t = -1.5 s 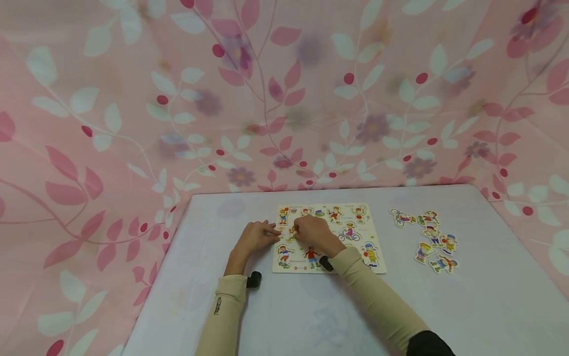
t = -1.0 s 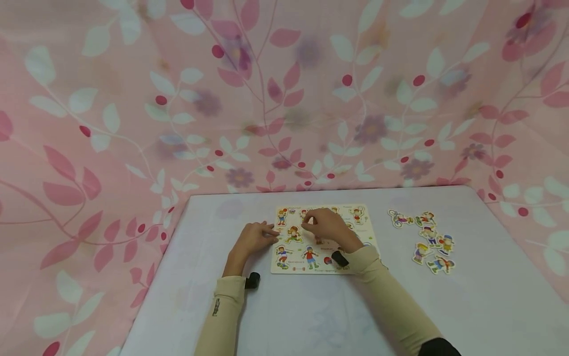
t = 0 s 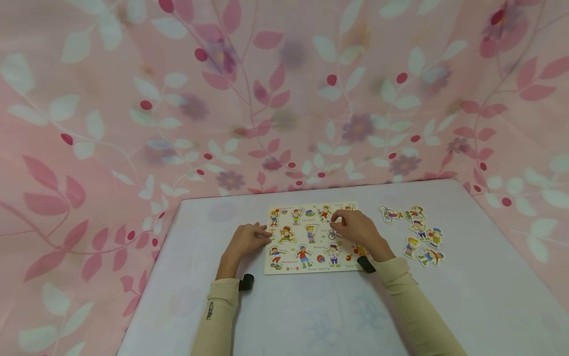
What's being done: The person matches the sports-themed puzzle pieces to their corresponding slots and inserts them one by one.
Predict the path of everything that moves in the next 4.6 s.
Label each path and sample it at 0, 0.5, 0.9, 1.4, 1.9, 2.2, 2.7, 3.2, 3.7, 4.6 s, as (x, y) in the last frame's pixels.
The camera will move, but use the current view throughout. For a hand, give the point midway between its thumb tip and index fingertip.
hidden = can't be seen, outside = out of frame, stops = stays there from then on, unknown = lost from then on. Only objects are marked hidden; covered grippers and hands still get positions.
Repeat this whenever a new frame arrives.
blond child in purple puzzle piece: (412, 246) (412, 246) (412, 246) (412, 246) (412, 246) (412, 246) (412, 246) (411, 247) (403, 242) (367, 233)
right hand: (330, 226) (349, 226) (361, 226) (377, 226) (397, 227) (408, 226) (408, 242) (409, 249) (401, 242) (363, 234)

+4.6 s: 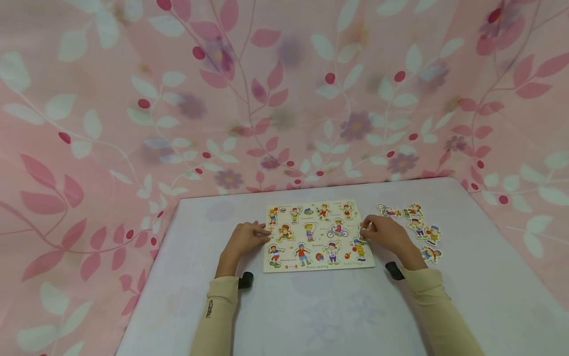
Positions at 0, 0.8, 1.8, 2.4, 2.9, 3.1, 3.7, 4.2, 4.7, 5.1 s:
blond child in purple puzzle piece: (365, 231) (330, 231) (310, 230) stops
right hand: (361, 232) (325, 231) (306, 233) (316, 231) (337, 225) (346, 221) (374, 212) (388, 212) stops

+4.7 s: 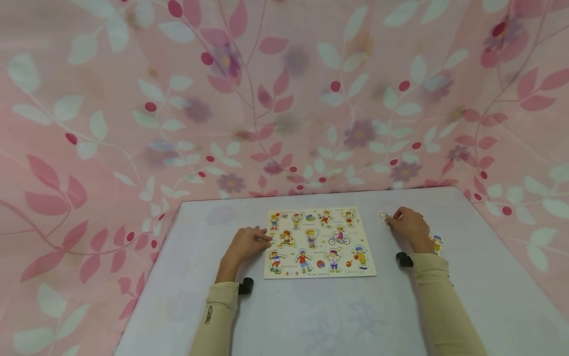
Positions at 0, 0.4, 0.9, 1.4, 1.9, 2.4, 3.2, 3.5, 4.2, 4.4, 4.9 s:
cyclist puzzle piece: (389, 220) (388, 220) (379, 220) (364, 228) (348, 234) (339, 237) stops
right hand: (392, 222) (392, 221) (382, 220) (366, 228) (348, 234) (340, 238) (337, 238) (339, 238) (368, 232) (379, 231) (403, 223)

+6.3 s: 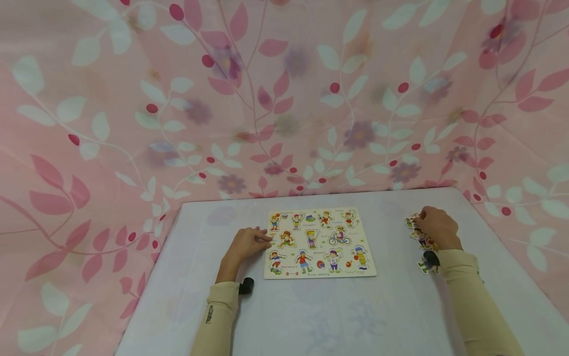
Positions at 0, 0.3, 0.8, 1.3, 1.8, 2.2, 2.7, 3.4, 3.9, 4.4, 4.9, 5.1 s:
skateboarder puzzle piece: (415, 221) (414, 219) (406, 216) (380, 228) (357, 243) (330, 250) (302, 258) (278, 261) stops
right hand: (420, 223) (419, 221) (407, 219) (382, 230) (359, 242) (330, 250) (300, 255) (277, 261) (275, 262) (286, 246) (303, 252) (314, 253)

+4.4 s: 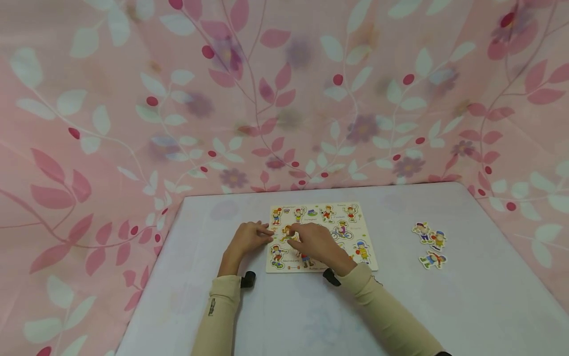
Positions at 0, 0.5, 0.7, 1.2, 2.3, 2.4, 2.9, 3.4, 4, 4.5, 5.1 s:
roller skater puzzle piece: (433, 260) (433, 260) (433, 260) (433, 260) (433, 260) (433, 260) (433, 260) (432, 260) (431, 260) (408, 262) (367, 259)
right hand: (287, 241) (305, 247) (315, 248) (345, 250) (426, 261) (432, 262) (436, 267) (436, 265) (435, 263) (410, 266) (367, 262)

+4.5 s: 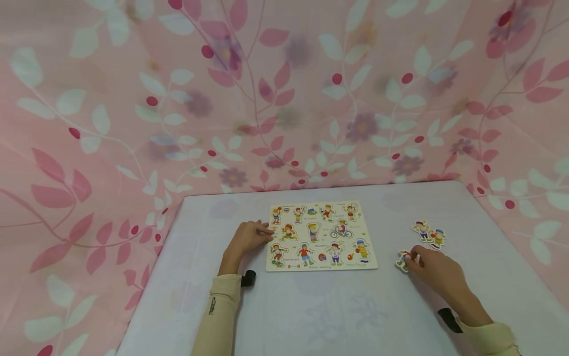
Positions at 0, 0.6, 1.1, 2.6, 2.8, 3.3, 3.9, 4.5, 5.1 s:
roller skater puzzle piece: (407, 260) (366, 257) (336, 253) (306, 254) stops
right hand: (410, 264) (367, 260) (334, 254) (305, 255) (304, 256) (305, 255) (320, 245) (351, 239) (384, 236)

